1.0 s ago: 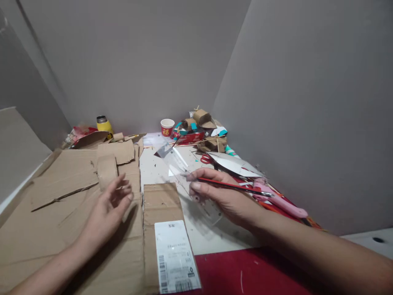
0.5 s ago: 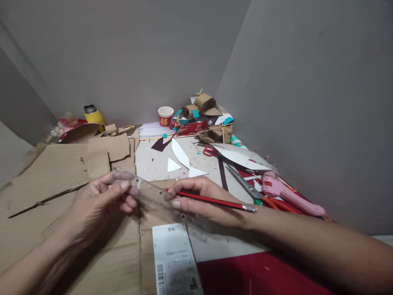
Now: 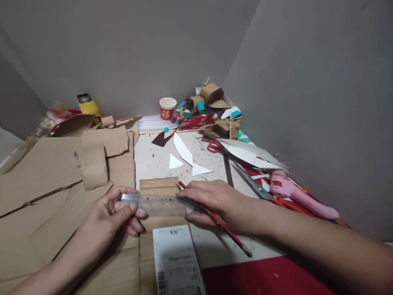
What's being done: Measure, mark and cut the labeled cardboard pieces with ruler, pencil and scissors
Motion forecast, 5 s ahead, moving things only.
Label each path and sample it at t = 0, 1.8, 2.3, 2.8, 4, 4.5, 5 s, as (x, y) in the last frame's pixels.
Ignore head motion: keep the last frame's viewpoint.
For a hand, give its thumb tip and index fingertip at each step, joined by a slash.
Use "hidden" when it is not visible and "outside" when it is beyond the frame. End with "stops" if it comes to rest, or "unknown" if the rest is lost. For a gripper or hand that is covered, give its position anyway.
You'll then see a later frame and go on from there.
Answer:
clear plastic ruler: (161, 206) (173, 212) (174, 216) (171, 210) stops
red pencil: (215, 219) (229, 222) (239, 231) (225, 220) (225, 218) (221, 216) (188, 169)
left hand: (143, 204)/(138, 198) (157, 256)/(160, 234) (151, 261)/(165, 241) (156, 259)/(161, 227) (159, 262)/(163, 228) (160, 257)/(164, 225) (169, 260)/(164, 226)
right hand: (189, 216)/(177, 198) (204, 211)/(193, 209) (209, 213)/(206, 220) (200, 208)/(187, 206) (199, 206)/(188, 204) (197, 205)/(184, 199) (165, 182)/(167, 195)

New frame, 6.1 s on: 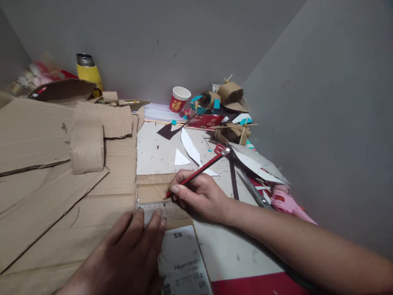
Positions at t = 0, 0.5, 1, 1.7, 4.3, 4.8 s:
red pencil: (196, 175) (196, 175) (197, 175) (196, 175) (270, 209) (209, 186)
right hand: (170, 187)/(171, 195) (169, 187)/(171, 195) (169, 188)/(171, 196) (170, 188)/(171, 198) (189, 206)/(182, 209) (175, 193)/(176, 203)

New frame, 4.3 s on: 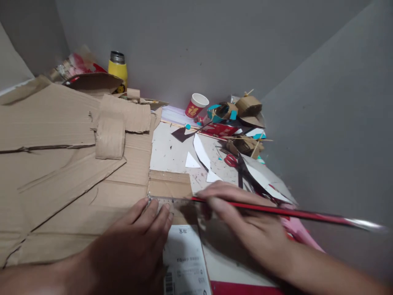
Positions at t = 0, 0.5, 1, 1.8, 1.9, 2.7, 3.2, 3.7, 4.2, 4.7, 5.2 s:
clear plastic ruler: (182, 208) (179, 207) (178, 207) (178, 207) (178, 207) (183, 204) (184, 203) (192, 203) (200, 201) (207, 203) (208, 205)
red pencil: (286, 213) (222, 188) (220, 188) (220, 187) (218, 185) (236, 224) (240, 225) (242, 224) (251, 224) (245, 229) (248, 229)
left hand: (172, 259)/(174, 221) (169, 255)/(169, 219) (170, 256)/(171, 219) (169, 257)/(170, 220) (169, 257)/(170, 219) (165, 253)/(171, 220) (160, 248)/(176, 220) (157, 249)/(176, 221) (162, 253)/(175, 219) (153, 244)/(179, 216) (177, 263)/(176, 218)
right hand: (203, 201)/(195, 204) (187, 189)/(187, 199) (186, 189)/(185, 199) (185, 189)/(186, 200) (185, 189)/(185, 200) (213, 217)/(209, 198) (218, 216)/(210, 198) (221, 213)/(214, 197) (228, 211)/(220, 197) (224, 215)/(213, 201) (229, 213)/(217, 202)

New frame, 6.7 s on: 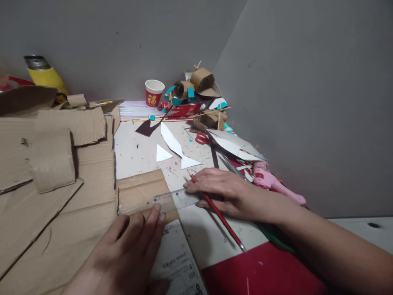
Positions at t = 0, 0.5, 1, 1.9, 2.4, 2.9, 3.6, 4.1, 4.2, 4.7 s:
clear plastic ruler: (184, 197) (184, 198) (185, 196) (186, 196) (187, 196) (173, 206) stops
red pencil: (217, 211) (217, 210) (217, 209) (217, 209) (279, 204) (175, 162) (173, 164) (173, 163) stops
right hand: (199, 202)/(186, 192) (199, 201)/(186, 193) (200, 201)/(186, 192) (200, 200)/(187, 192) (214, 196)/(190, 184) (149, 186)/(159, 193) (150, 190)/(163, 196) (150, 187)/(161, 193) stops

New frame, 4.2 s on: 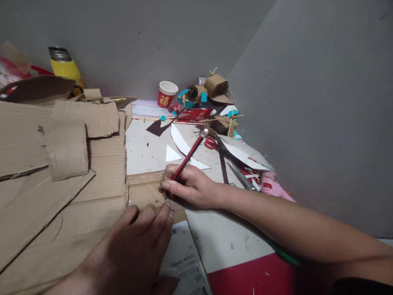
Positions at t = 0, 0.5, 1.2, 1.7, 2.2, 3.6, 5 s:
clear plastic ruler: (181, 205) (181, 204) (180, 206) (177, 208) (177, 208) (184, 203) (196, 201)
red pencil: (186, 162) (185, 161) (187, 163) (185, 164) (182, 165) (197, 156) (248, 221)
right hand: (162, 185)/(171, 193) (161, 184)/(171, 192) (161, 186)/(171, 193) (161, 187)/(172, 194) (161, 186)/(172, 194) (167, 174)/(171, 184) (218, 200)/(204, 185)

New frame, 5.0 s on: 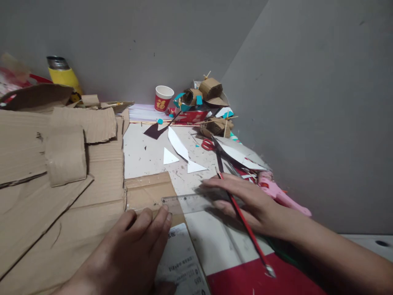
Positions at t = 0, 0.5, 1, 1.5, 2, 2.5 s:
clear plastic ruler: (193, 203) (191, 202) (189, 204) (184, 208) stops
red pencil: (244, 221) (265, 189) (209, 161) (187, 160) (183, 164) (185, 164)
right hand: (215, 202)/(200, 187) (228, 173)/(188, 174) (168, 179)/(175, 178) (160, 184)/(168, 191) (158, 193)/(165, 196) (159, 194)/(166, 197)

